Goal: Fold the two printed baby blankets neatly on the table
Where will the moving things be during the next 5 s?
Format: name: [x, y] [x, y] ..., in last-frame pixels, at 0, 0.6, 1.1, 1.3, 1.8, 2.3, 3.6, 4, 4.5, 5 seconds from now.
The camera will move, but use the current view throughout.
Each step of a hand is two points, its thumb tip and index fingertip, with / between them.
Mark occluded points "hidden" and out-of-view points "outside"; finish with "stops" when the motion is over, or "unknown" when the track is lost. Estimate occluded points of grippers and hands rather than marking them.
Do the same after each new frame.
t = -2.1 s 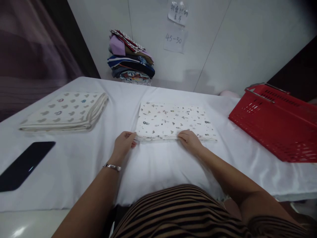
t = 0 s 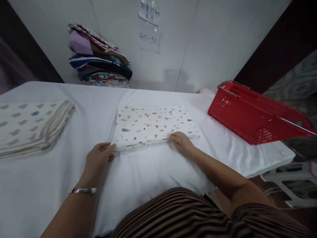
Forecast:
white baby blanket with small animal print: [155, 126] [155, 126] [154, 126] [158, 127] [161, 127] [159, 126] [159, 125] [160, 125] stops
left hand: [116, 144]/[111, 145] [117, 144]/[111, 145] [116, 144]/[111, 145] [115, 145]/[111, 146] [114, 149]/[110, 148] [113, 150]/[110, 149] [113, 144]/[110, 143] [113, 141]/[109, 140] [112, 134]/[110, 135] [108, 113]/[120, 120]
right hand: [173, 140]/[168, 139] [179, 137]/[177, 137] [181, 139]/[178, 139] [182, 140]/[178, 139] [190, 140]/[187, 136] unknown

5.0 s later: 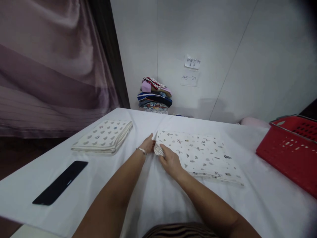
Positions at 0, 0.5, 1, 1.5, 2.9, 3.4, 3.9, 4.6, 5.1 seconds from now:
white baby blanket with small animal print: [194, 155] [195, 153] [202, 152] [215, 155] [211, 153] [204, 152] [194, 153] [193, 149] [195, 150]
left hand: [153, 133]/[159, 140] [162, 128]/[162, 132] [178, 119]/[176, 118] unknown
right hand: [162, 157]/[159, 145] [167, 156]/[165, 141] [194, 154]/[197, 139] [235, 175]/[229, 164] [238, 168]/[238, 165] [225, 172]/[229, 164] [210, 172]/[213, 162] [212, 178]/[212, 167] [214, 178]/[213, 167]

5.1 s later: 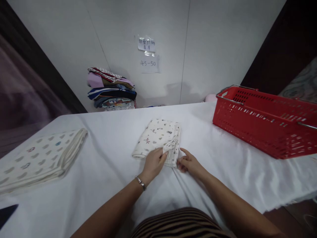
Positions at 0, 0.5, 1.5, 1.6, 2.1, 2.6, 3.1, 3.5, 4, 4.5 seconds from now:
white baby blanket with small animal print: [159, 140] [151, 136] [138, 142] [137, 144] [135, 146] [132, 152] [132, 154] stops
right hand: [179, 160]/[180, 149] [179, 161]/[180, 150] [159, 153]/[155, 145] [156, 145]/[154, 141] [101, 114]/[102, 116] [97, 135]/[100, 134] [93, 144]/[94, 143] [89, 143]/[87, 139] [95, 144]/[89, 144] [94, 142]/[89, 144]

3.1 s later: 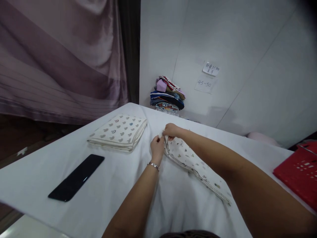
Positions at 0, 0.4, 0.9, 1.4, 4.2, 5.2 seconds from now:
white baby blanket with small animal print: [192, 161] [192, 162] [193, 162] [193, 163] [188, 152] [184, 150]
left hand: [163, 137]/[163, 140] [162, 138]/[162, 142] [162, 137]/[162, 140] [163, 137]/[163, 138] [158, 140]/[158, 142] [155, 141]/[156, 143]
right hand: [163, 136]/[163, 135] [164, 134]/[162, 130] [166, 136]/[162, 135] [164, 135]/[160, 134] [171, 118]/[172, 117] [175, 124]/[174, 123]

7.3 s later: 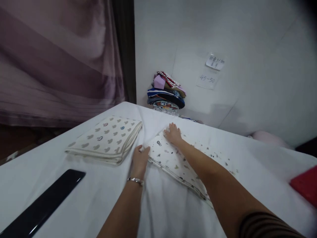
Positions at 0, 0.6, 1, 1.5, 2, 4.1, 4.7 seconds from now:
white baby blanket with small animal print: [185, 159] [188, 158] [208, 167] [219, 173] [219, 171] [218, 171] [227, 184]
right hand: [165, 132]/[168, 126] [171, 136]/[171, 134] [205, 143]/[198, 144] [234, 168]/[226, 167] [236, 163]/[235, 159] [239, 161]/[239, 162] [259, 184]/[249, 174]

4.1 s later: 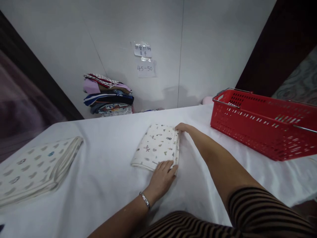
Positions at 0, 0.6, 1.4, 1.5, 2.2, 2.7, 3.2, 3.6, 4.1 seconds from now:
white baby blanket with small animal print: [158, 145] [163, 151] [171, 153] [172, 154] [175, 157] [186, 154] [157, 163] [156, 162] [158, 159]
left hand: [173, 177]/[178, 167] [163, 191]/[166, 175] [163, 187]/[167, 176] [160, 188]/[168, 176] [155, 188]/[166, 173] [158, 186]/[157, 156] [132, 170]/[134, 164] [127, 167]/[127, 168] [131, 164]/[129, 168]
right hand: [176, 130]/[176, 130] [186, 139]/[184, 135] [196, 143]/[193, 137] [197, 142]/[193, 135] [201, 143]/[198, 142] [212, 110]/[209, 121] [153, 123]/[156, 130] [161, 127]/[163, 129] [176, 147]/[181, 140]

